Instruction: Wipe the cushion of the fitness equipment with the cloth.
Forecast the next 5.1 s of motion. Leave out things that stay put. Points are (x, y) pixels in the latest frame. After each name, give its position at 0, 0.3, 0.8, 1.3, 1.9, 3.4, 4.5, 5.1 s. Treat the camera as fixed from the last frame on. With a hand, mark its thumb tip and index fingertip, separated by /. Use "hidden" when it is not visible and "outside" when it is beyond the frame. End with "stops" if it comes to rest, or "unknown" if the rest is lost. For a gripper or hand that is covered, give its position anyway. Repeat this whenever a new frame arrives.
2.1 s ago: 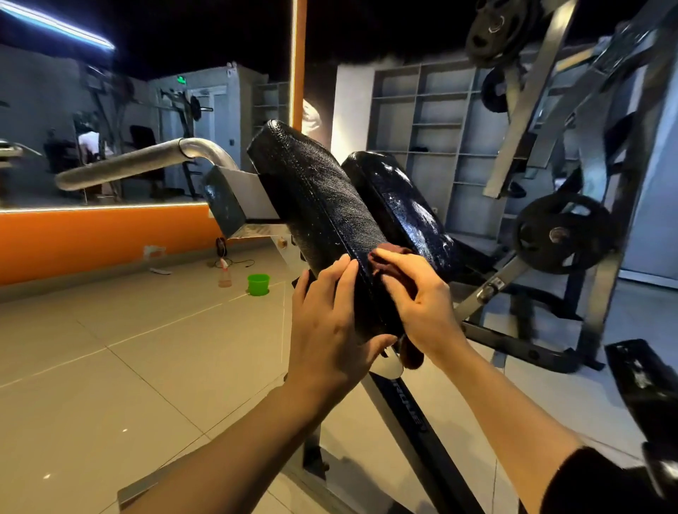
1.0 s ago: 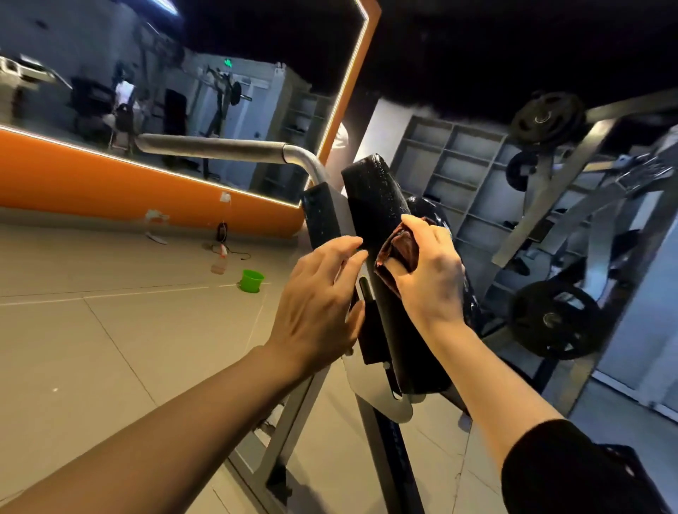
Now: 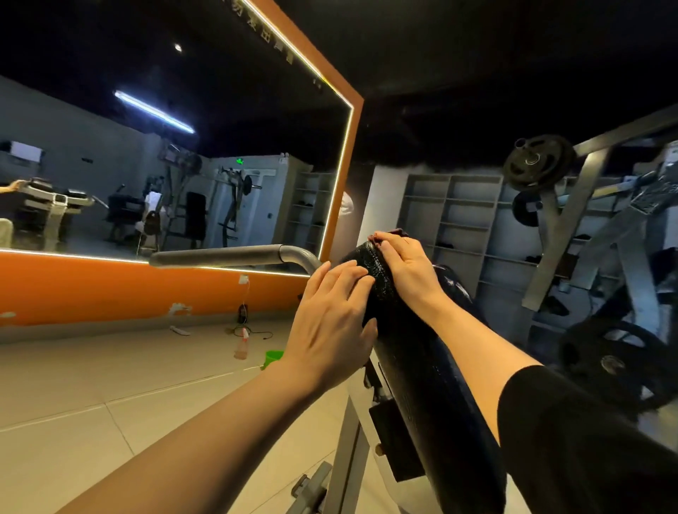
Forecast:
dark reddish-brown cloth: (383, 240) (408, 265) (368, 255) (364, 242) (361, 238) (414, 258) (394, 234) (397, 252)
left hand: (373, 320)/(368, 278) (370, 322)/(357, 274) (363, 312)/(361, 294) (358, 309)/(357, 303) (362, 309)/(358, 300) (389, 341)/(363, 284) (387, 343)/(362, 286) (386, 349)/(366, 288)
right hand: (382, 243)/(372, 232) (409, 265)/(403, 250) (358, 265)/(359, 230) (357, 236)/(364, 226) (369, 252)/(356, 235) (394, 272)/(385, 252) (388, 236)/(380, 236) (392, 250)/(385, 248)

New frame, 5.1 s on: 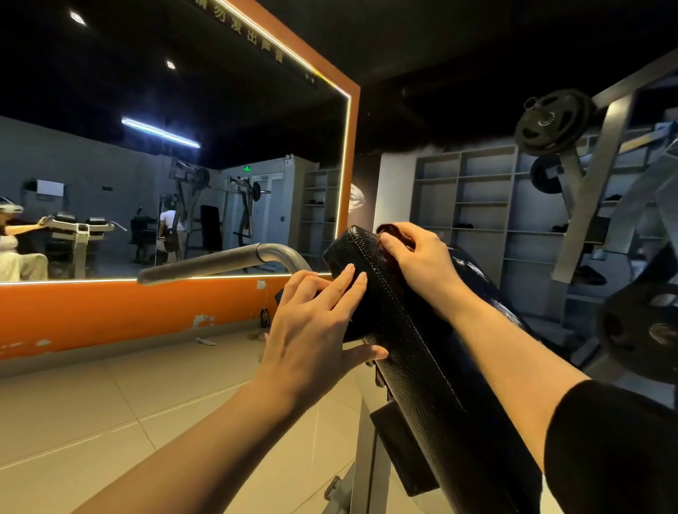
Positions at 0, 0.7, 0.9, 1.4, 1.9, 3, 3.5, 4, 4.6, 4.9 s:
dark reddish-brown cloth: (389, 234) (424, 272) (377, 232) (383, 223) (392, 237) (476, 354) (478, 395) (588, 465) (492, 397) (563, 391)
left hand: (383, 346)/(356, 279) (383, 352)/(358, 281) (381, 348)/(352, 278) (371, 353)/(351, 277) (376, 352)/(353, 278) (476, 468)/(412, 352) outside/(445, 395) outside/(469, 399) (480, 466)/(433, 372) (513, 462)/(455, 366)
right hand: (382, 233)/(375, 232) (421, 266)/(415, 281) (369, 232)/(363, 223) (374, 240)/(368, 225) (386, 240)/(378, 240) (474, 355)/(463, 330) (479, 399)/(468, 361) (538, 375)/(568, 383) (509, 393)/(511, 377) (581, 336)/(625, 338)

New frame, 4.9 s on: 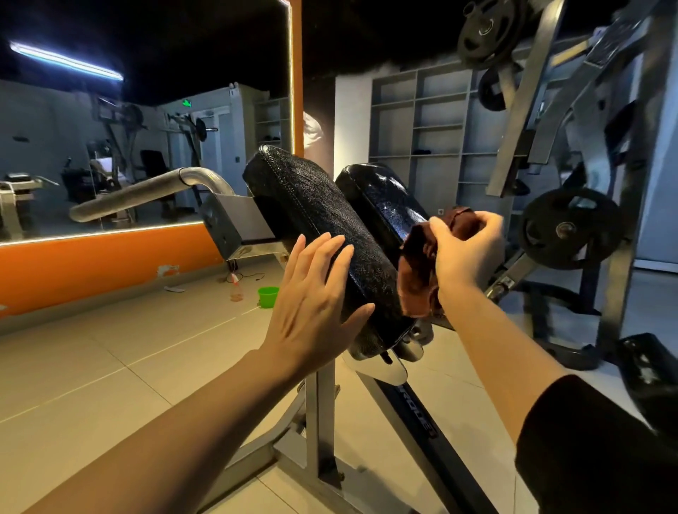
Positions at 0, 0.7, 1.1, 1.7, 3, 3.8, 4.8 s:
dark reddish-brown cloth: (426, 260) (350, 228) (280, 148) (282, 145) (305, 156) (339, 190) (351, 242)
left hand: (372, 301)/(341, 248) (333, 254)/(310, 217) (299, 203)/(270, 163) (296, 196)/(263, 161) (297, 197)/(260, 162) (308, 232)/(274, 179) (368, 320)/(334, 249)
right hand: (436, 217)/(468, 216) (345, 245)/(357, 203) (282, 163)/(275, 132) (291, 157)/(284, 137) (309, 163)/(302, 154) (343, 208)/(333, 191) (359, 270)/(344, 244)

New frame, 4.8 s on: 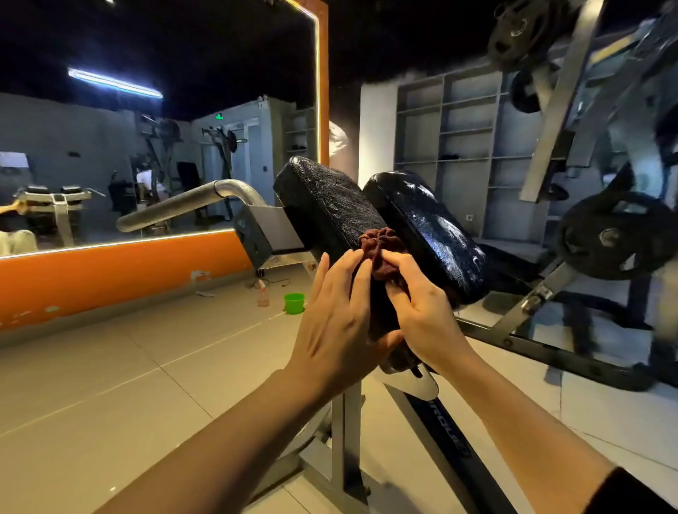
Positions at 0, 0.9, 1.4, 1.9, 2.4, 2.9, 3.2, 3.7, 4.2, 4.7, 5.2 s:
dark reddish-brown cloth: (381, 252) (440, 301) (415, 280) (386, 253) (317, 184) (308, 164) (324, 176) (340, 191) (366, 215) (353, 194) (315, 168)
left hand: (400, 333)/(364, 260) (403, 344)/(376, 274) (403, 335)/(376, 281) (363, 274)/(340, 237) (302, 212)/(298, 177) (334, 201)/(298, 174) (335, 208)/(298, 176) (339, 211)/(299, 174) (345, 215)/(302, 174) (333, 211)/(304, 163) (333, 213)/(302, 178)
right hand: (390, 281)/(374, 254) (428, 301)/(452, 264) (408, 285)/(420, 258) (382, 263)/(384, 228) (310, 183)/(311, 158) (304, 157)/(297, 151) (314, 158)/(308, 160) (340, 169)/(340, 166) (370, 206)/(366, 196) (350, 192)/(350, 177) (311, 173)/(307, 155)

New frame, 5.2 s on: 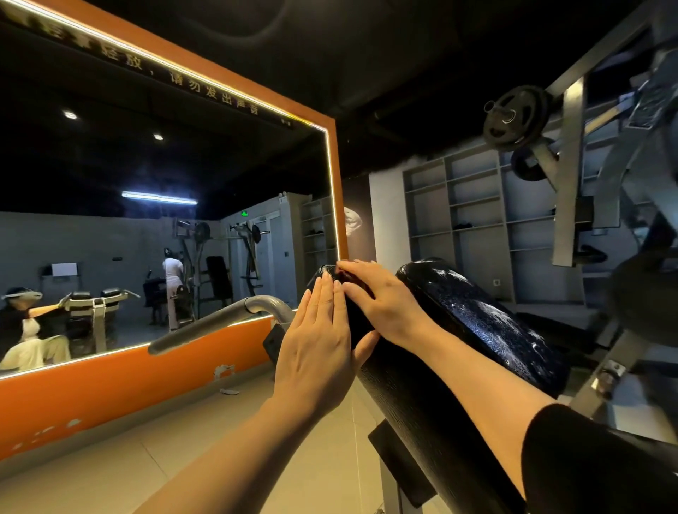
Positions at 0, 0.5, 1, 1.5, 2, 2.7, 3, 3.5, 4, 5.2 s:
dark reddish-brown cloth: (350, 274) (373, 275) (351, 276) (392, 300) (409, 332) (483, 405) (497, 412) (476, 419) (478, 431) (345, 271)
left hand: (375, 324)/(337, 287) (374, 322)/(335, 286) (375, 321)/(335, 285) (382, 337)/(343, 293) (434, 414)/(387, 347) (504, 492)/(437, 387) (507, 496)/(445, 397) (519, 495)/(441, 377) (480, 474)/(411, 365) (364, 321)/(337, 278)
right hand: (346, 282)/(340, 262) (369, 274)/(363, 261) (355, 287)/(342, 262) (395, 300)/(384, 279) (420, 354)/(404, 322) (488, 418)/(474, 368) (511, 425)/(495, 389) (521, 450)/(471, 378) (503, 448)/(457, 393) (351, 273)/(331, 257)

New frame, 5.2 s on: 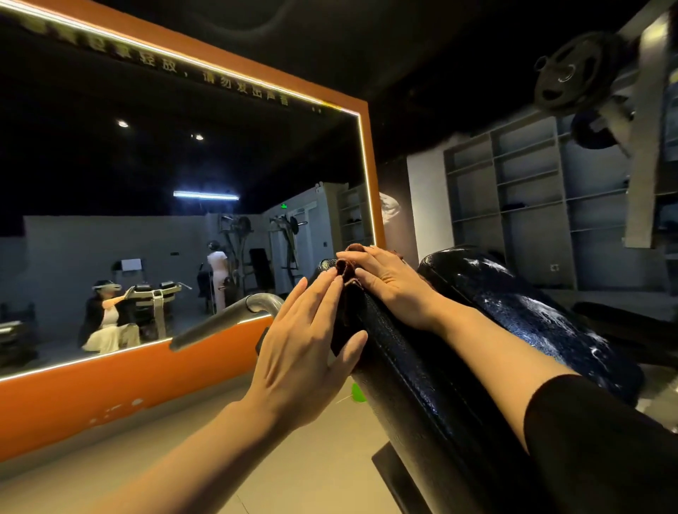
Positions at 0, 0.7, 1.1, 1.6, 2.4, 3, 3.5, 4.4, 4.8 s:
dark reddish-brown cloth: (351, 265) (441, 264) (408, 288) (331, 266) (418, 267) (350, 254) (369, 248) (427, 291) (394, 310)
left hand: (365, 325)/(337, 274) (365, 338)/(338, 284) (382, 351)/(356, 292) (367, 337)/(338, 286) (366, 335)/(337, 290) (366, 336)/(337, 291) (366, 337)/(338, 290) (363, 357)/(341, 311) (429, 419)/(400, 350)
right hand: (356, 268)/(336, 249) (453, 273)/(458, 248) (406, 299)/(403, 265) (340, 285)/(323, 258) (425, 267)/(416, 257) (355, 240)/(346, 237) (381, 230)/(371, 232) (437, 301)/(423, 290) (408, 316)/(388, 293)

